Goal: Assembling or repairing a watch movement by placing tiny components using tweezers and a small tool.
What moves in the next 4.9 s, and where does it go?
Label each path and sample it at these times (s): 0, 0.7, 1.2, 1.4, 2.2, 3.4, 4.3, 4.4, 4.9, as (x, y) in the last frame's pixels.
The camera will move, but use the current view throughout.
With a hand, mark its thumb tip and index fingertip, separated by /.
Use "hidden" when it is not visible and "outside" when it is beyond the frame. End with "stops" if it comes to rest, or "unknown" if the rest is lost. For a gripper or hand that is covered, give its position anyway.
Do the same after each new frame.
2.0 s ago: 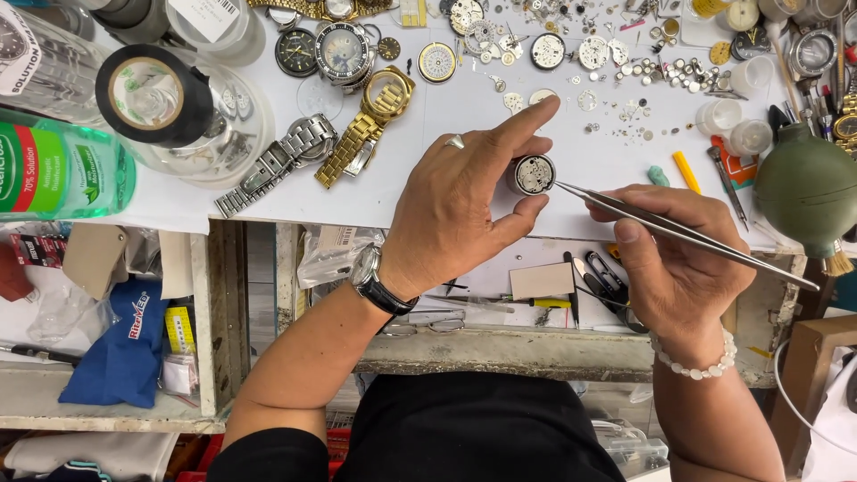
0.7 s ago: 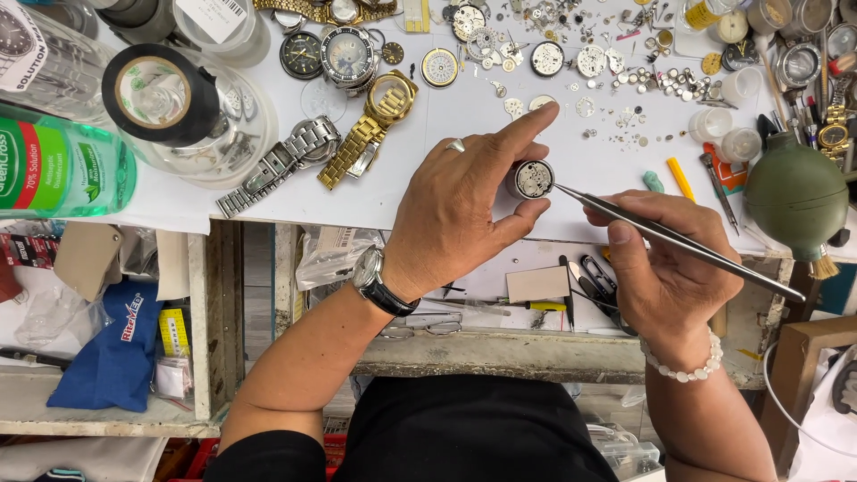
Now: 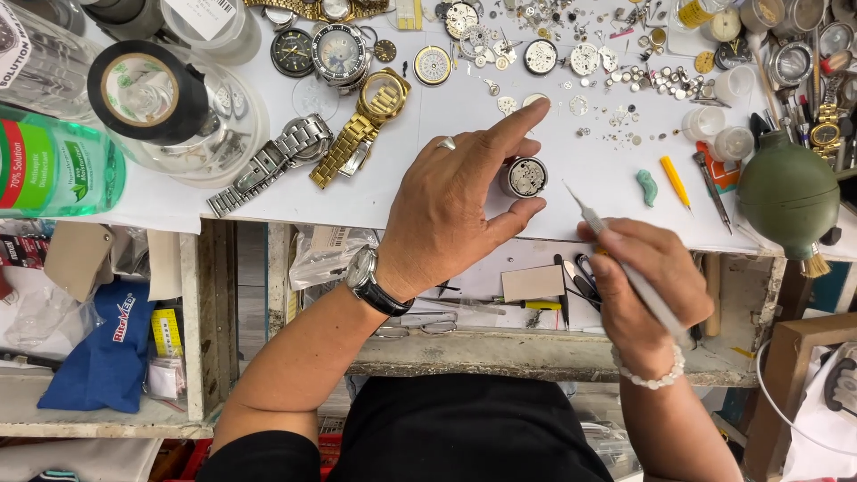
steel tweezers: (629, 269) (603, 264) (604, 264) (608, 263) (648, 261) (641, 261) (596, 259) stops
right hand: (595, 254)/(604, 238) (577, 245)/(588, 232) (578, 245)/(593, 231) (581, 247)/(598, 231) (601, 241)/(616, 220) (597, 238)/(609, 222) (568, 236)/(580, 225) stops

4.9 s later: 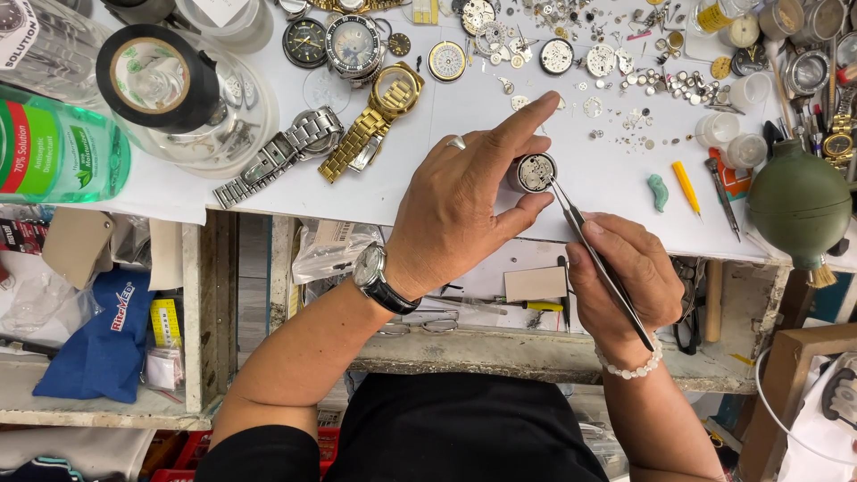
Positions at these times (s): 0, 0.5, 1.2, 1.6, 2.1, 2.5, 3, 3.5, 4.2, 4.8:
watch movement in round holder: (536, 173) (545, 179) (551, 181) (543, 184) stops
steel tweezers: (601, 264) (833, 310) (672, 232) stops
small metal screwdriver: (724, 199) (724, 199) (724, 199) (724, 199) (632, 158) (608, 159) (602, 158) (598, 162) stops
left hand: (542, 198)/(543, 110) (562, 210)/(551, 107) (552, 199)/(565, 115) (554, 210)/(563, 125) (556, 196)/(563, 166) (554, 194)/(556, 163) stops
right hand: (573, 242)/(592, 229) outside/(811, 302) (710, 190)/(721, 192) (730, 176)/(734, 160) (621, 157)/(679, 124) (591, 164)/(654, 118) (584, 161)/(636, 123) (583, 164)/(630, 128) (587, 167)/(626, 135) (603, 157)/(619, 125)

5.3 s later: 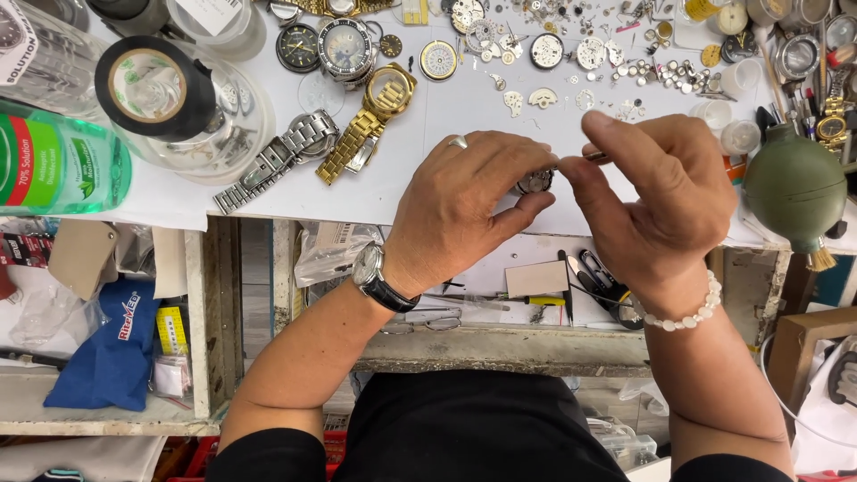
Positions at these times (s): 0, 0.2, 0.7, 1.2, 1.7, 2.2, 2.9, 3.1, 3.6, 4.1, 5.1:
steel tweezers: (667, 218) (667, 218) (667, 218) (667, 218) (667, 218) (667, 218) (670, 216) (769, 245) (655, 223) (668, 221) (660, 222)
small metal screwdriver: (592, 158) (586, 159) (588, 156) (572, 161) (565, 166) (718, 155) (734, 176) stops
left hand: (551, 188)/(552, 160) (549, 188)/(548, 160) (549, 189)/(548, 164) (549, 189)/(551, 161) (550, 190)/(551, 166) (553, 197)/(553, 130) (552, 203)/(549, 109) (533, 200)/(562, 103) (554, 206)/(546, 90) (554, 199)/(542, 90) (545, 198)/(546, 101)
right hand: (573, 148)/(600, 125) (581, 149)/(594, 130) (593, 146)/(601, 115) (582, 152)/(589, 134) (578, 156)/(585, 134) (721, 156)/(721, 147) (679, 217)/(683, 206) (740, 238)/(798, 211) (622, 215)/(635, 182) (619, 212)/(603, 196) (606, 208)/(596, 195)

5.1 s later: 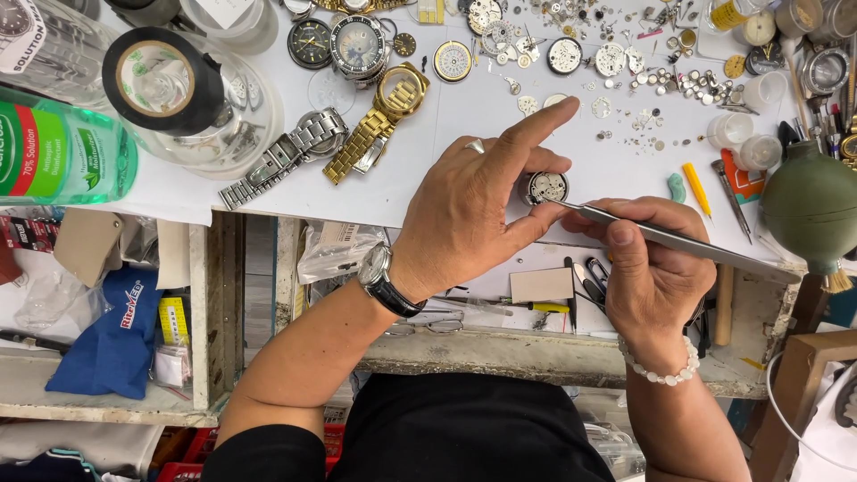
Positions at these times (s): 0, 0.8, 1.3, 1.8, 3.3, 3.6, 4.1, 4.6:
watch movement in round holder: (546, 189) (566, 184) (566, 183) (560, 183) (567, 180) (564, 182) stops
steel tweezers: (674, 241) (761, 224) (735, 218) (736, 227) stops
yellow oiler pen: (696, 189) (696, 189) (696, 189) hidden (773, 128) (814, 183) (595, 227) (586, 230)
right hand: (619, 225)/(609, 210) (777, 223)/(780, 226) (755, 226)/(754, 226) (715, 192)/(704, 176) (787, 137)/(794, 125) (822, 184)/(843, 177) (594, 229)/(619, 230) (584, 225)/(608, 235)

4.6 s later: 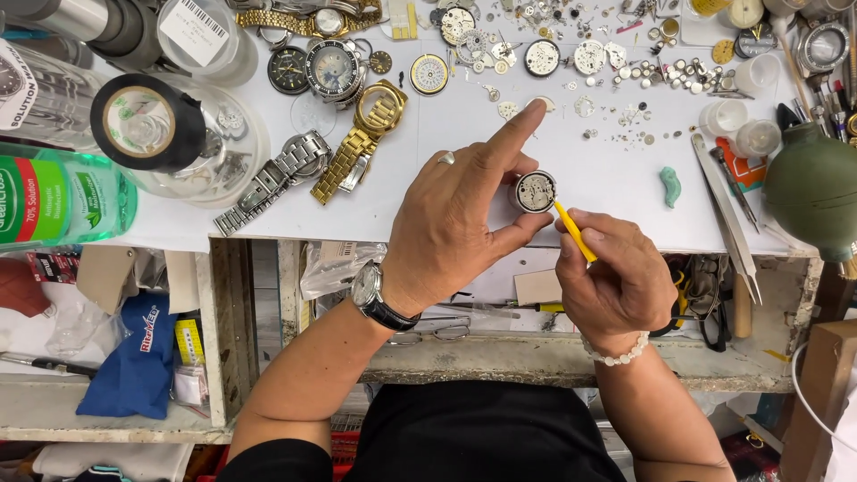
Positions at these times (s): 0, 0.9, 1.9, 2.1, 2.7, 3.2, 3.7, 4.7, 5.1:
yellow oiler pen: (574, 232) (578, 230) (771, 120) (776, 120) (582, 237) (579, 233) (576, 233) (708, 195) (708, 195)
right hand: (568, 229)/(591, 237) (570, 231)/(592, 235) (767, 123)/(783, 122) (773, 119)/(786, 122) (574, 241)/(599, 242) (568, 235)/(593, 236) (570, 233)/(592, 240) (696, 200)/(717, 208) (731, 220)/(752, 206)

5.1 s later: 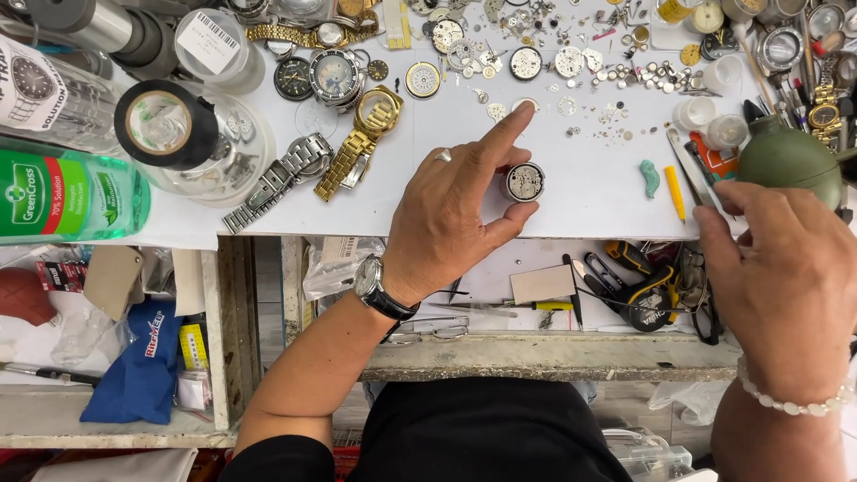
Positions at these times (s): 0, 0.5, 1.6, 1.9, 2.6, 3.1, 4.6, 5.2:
steel tweezers: (704, 197) (736, 197) (773, 110) (705, 144) (731, 176) (794, 111) (715, 98) (702, 118)
left hand: (526, 200)/(520, 120) (525, 199)/(524, 120) (538, 200)/(515, 106) (538, 200)/(525, 112) (536, 190)/(526, 118) (537, 196)/(502, 96) (527, 190)/(516, 136) (522, 192)/(517, 126)
right hand: (705, 204)/(723, 190) (729, 211)/(739, 175) (677, 212)/(725, 165) (630, 198)/(647, 180) (629, 204)/(644, 185) (672, 173)/(682, 151) (657, 169)/(659, 159) (643, 194)/(653, 182)

